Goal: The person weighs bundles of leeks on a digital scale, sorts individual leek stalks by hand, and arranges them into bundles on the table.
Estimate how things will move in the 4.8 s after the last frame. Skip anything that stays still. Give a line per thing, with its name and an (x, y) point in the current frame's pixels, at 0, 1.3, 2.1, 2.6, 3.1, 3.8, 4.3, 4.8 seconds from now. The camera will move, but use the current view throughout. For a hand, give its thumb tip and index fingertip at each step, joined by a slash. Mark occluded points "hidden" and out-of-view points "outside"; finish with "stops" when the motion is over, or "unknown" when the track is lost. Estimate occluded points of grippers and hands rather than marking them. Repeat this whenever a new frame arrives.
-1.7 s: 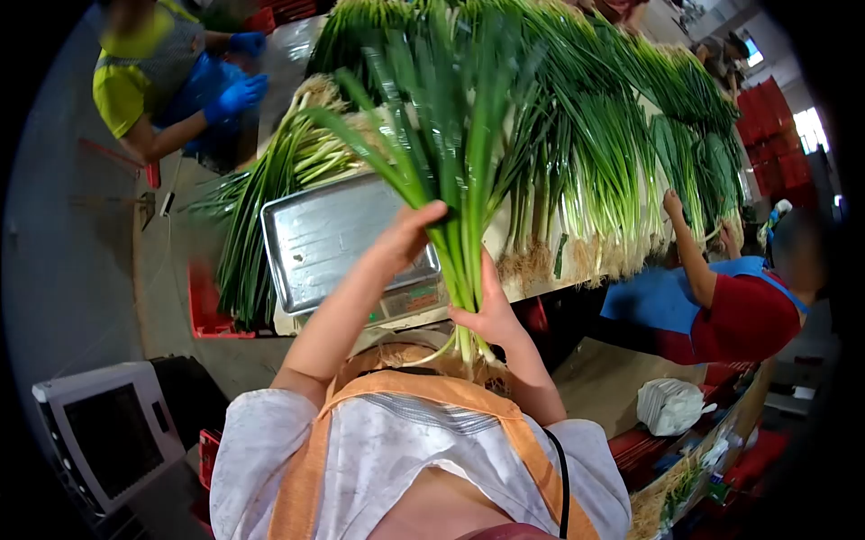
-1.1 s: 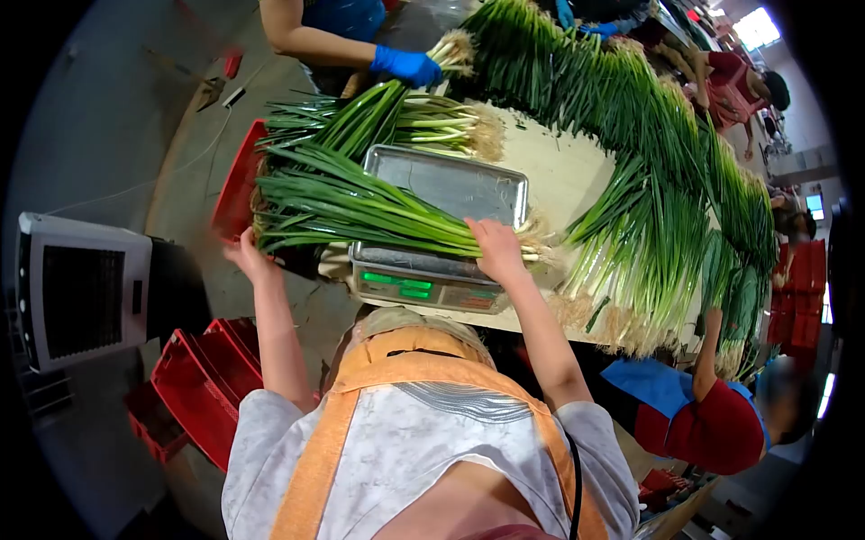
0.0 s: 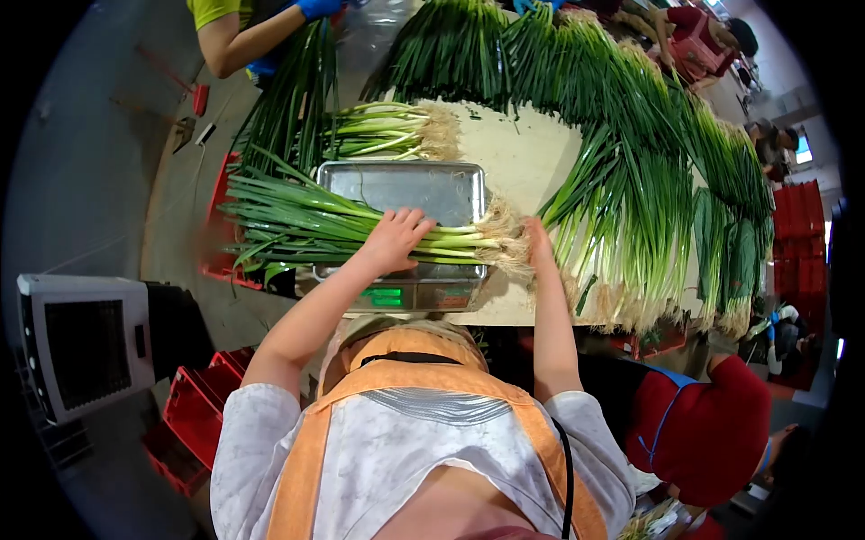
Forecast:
left hand: (413, 261)/(429, 223) (438, 258)/(446, 228) (440, 261)/(442, 233) (434, 267)/(444, 235) (383, 266)/(382, 232) (287, 260)/(274, 248) (280, 254)/(274, 244) (286, 267)/(281, 261)
right hand: (536, 216)/(529, 218) (531, 235)/(529, 225) (552, 293)/(561, 291) (517, 223)/(499, 215) (529, 260)/(537, 239) (529, 270)/(542, 251) (545, 276)/(564, 266) (535, 273)/(547, 269)

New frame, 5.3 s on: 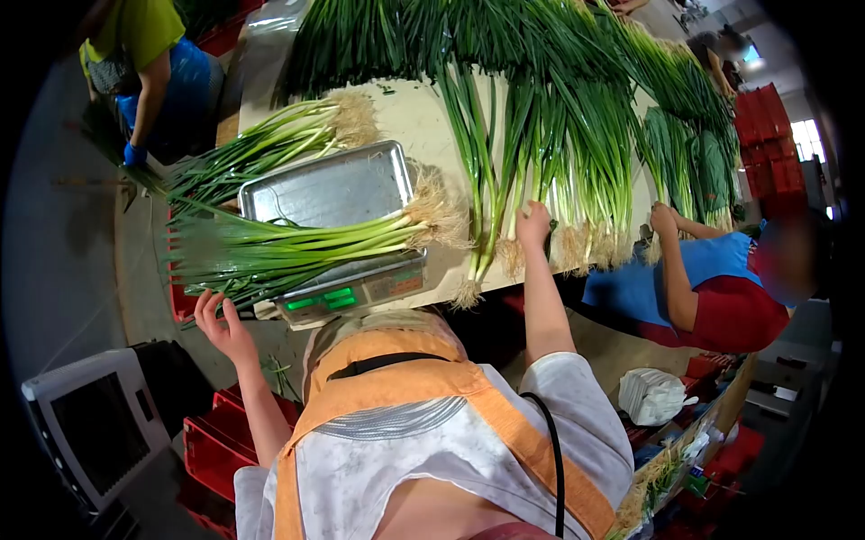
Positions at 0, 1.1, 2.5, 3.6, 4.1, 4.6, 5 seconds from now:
left hand: (225, 300)/(222, 295) (244, 302)/(241, 297) (264, 381)/(249, 369) (321, 269)/(316, 242) (323, 278)/(321, 264) (333, 276)/(333, 265) (346, 282)/(345, 272)
right hand: (517, 210)/(530, 204) (511, 211)/(506, 198) (448, 223)/(449, 202) (534, 222)/(549, 214) (538, 221)/(554, 210) (586, 209)/(603, 202) (605, 211)/(619, 207)

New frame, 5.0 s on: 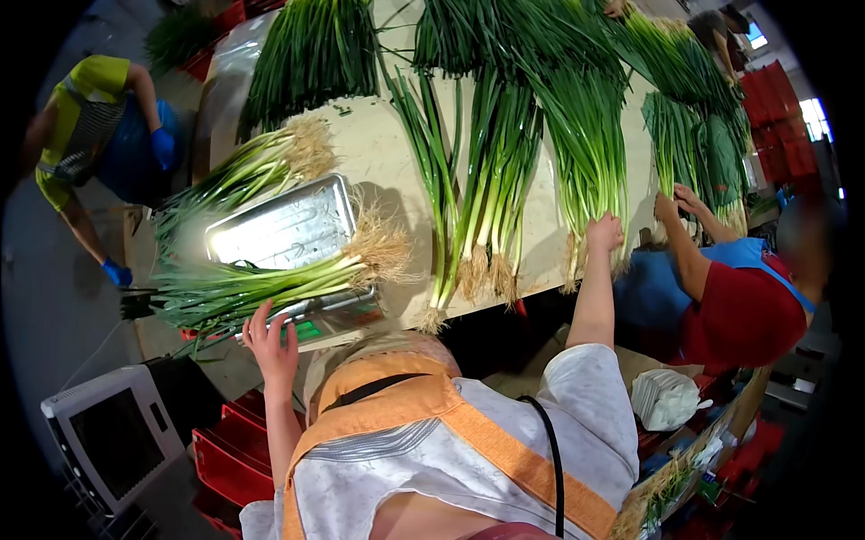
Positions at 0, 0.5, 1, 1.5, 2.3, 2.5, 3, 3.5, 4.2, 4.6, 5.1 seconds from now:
large bundle of slender leeks: (281, 283) (281, 283) (281, 283) (281, 283) (281, 283) (281, 283) (279, 280) (289, 281) (287, 282) (278, 263) (267, 246)
slender pale leek stalk: hidden (584, 169) (376, 161) (263, 270) (289, 259) (289, 259) hidden hidden hidden hidden hidden
left hand: (288, 326)/(285, 317) (287, 328)/(285, 320) (276, 326)/(272, 318) (243, 352)/(228, 339) (285, 300)/(266, 251) (293, 304)/(281, 248) (296, 301)/(289, 252) (296, 302)/(298, 251) (297, 301)/(301, 258) (290, 279)/(290, 242) (283, 251)/(278, 219)
right hand: (592, 220)/(609, 214) (576, 206)/(583, 204) (400, 226)/(393, 206) (316, 263)/(309, 249) (395, 230)/(394, 219) (401, 235)/(401, 216) (384, 236)/(376, 216) (434, 244)/(430, 211) (483, 223)/(475, 201) (477, 224)/(472, 201) (467, 218)/(471, 198)

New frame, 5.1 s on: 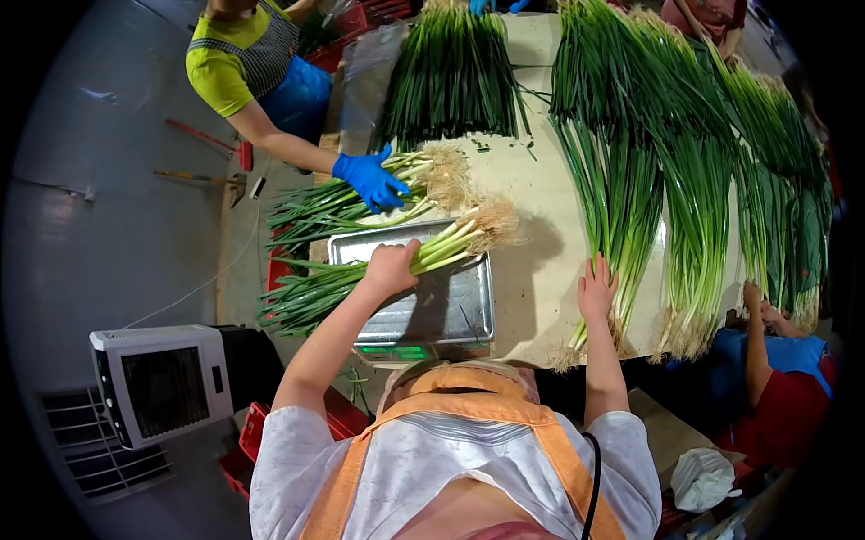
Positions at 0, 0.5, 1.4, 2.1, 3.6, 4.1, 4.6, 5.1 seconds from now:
large bundle of slender leeks: (392, 267) (380, 206) (402, 181) (422, 192) stops
thick leek with forked leaves: hidden hidden hidden hidden (587, 268) (565, 265) (535, 274) (541, 275)
thin dark-leaved leek: hidden hidden hidden hidden hidden hidden (649, 288) (586, 288)
left hand: (413, 280)/(414, 249) (399, 219)/(402, 190) (419, 197)/(415, 166) (439, 205)/(442, 179) (545, 348)/(549, 336) (534, 328)/(542, 326) (519, 333)/(514, 344) (531, 344)/(533, 339)

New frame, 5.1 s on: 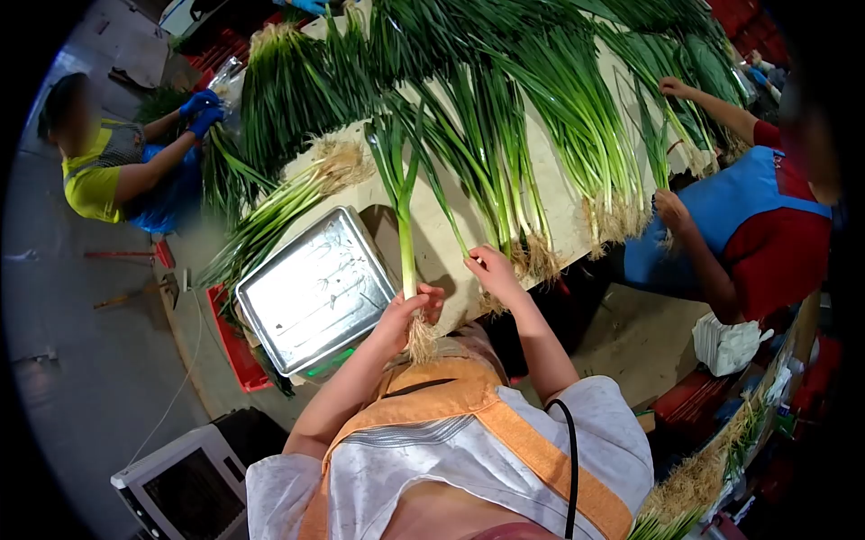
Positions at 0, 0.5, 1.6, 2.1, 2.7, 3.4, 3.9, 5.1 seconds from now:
bundle of thick leeks: (497, 182) (497, 182) (496, 183) (484, 194) (483, 201) (495, 176) (470, 207) (309, 307)
left hand: (427, 294)/(429, 290) (414, 307)/(416, 296) (410, 303)/(413, 291) (411, 302)/(414, 291) (406, 305)/(408, 293) (415, 298)/(415, 288) (434, 301)/(438, 289) (322, 317)/(317, 280)
right hand: (466, 262)/(471, 258) (501, 244)/(510, 228) (502, 226)/(514, 220) (485, 235)/(493, 239) (483, 268)/(500, 246) (495, 235)/(513, 198) (469, 264)/(471, 239) (373, 317)/(338, 283)

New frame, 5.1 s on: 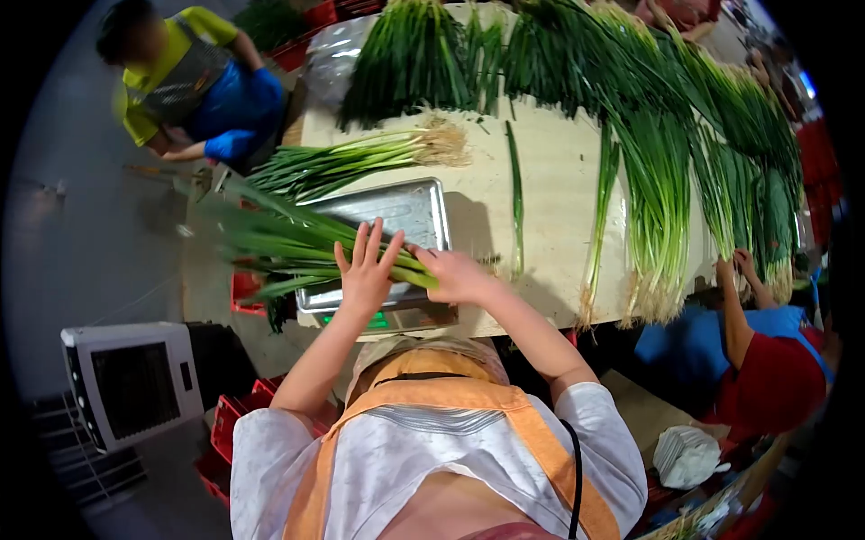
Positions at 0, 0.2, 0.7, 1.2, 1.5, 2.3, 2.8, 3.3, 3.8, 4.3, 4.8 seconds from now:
bundle of thick leeks: (365, 256) (359, 261) (347, 261) (347, 261) (347, 261) (346, 255) (343, 259) (354, 259) (360, 258) (358, 261) (343, 188)
thin dark-leaved leek: (518, 196) (518, 196) (518, 196) (531, 213) (540, 217) (510, 201) (510, 201) (510, 201) (510, 201) (510, 201) (519, 202)
left hand: (381, 271)/(400, 234) (359, 276)/(358, 237) (323, 290)/(287, 242) (267, 294)/(242, 270) (292, 284)/(275, 261) (379, 274)/(383, 237) (372, 268)/(389, 234) (372, 264)/(397, 228) (372, 262)/(391, 236) (373, 263)/(391, 238) (351, 188)/(369, 162)
right hand: (432, 292)/(413, 246) (415, 278)/(399, 242) (514, 265)/(517, 253) (534, 272)/(541, 265) (542, 257)/(546, 257) (469, 247)/(469, 220) (475, 248)/(480, 220) (486, 228)/(466, 218) (486, 235)/(483, 235) (558, 274)/(554, 280) (515, 289)/(521, 282)

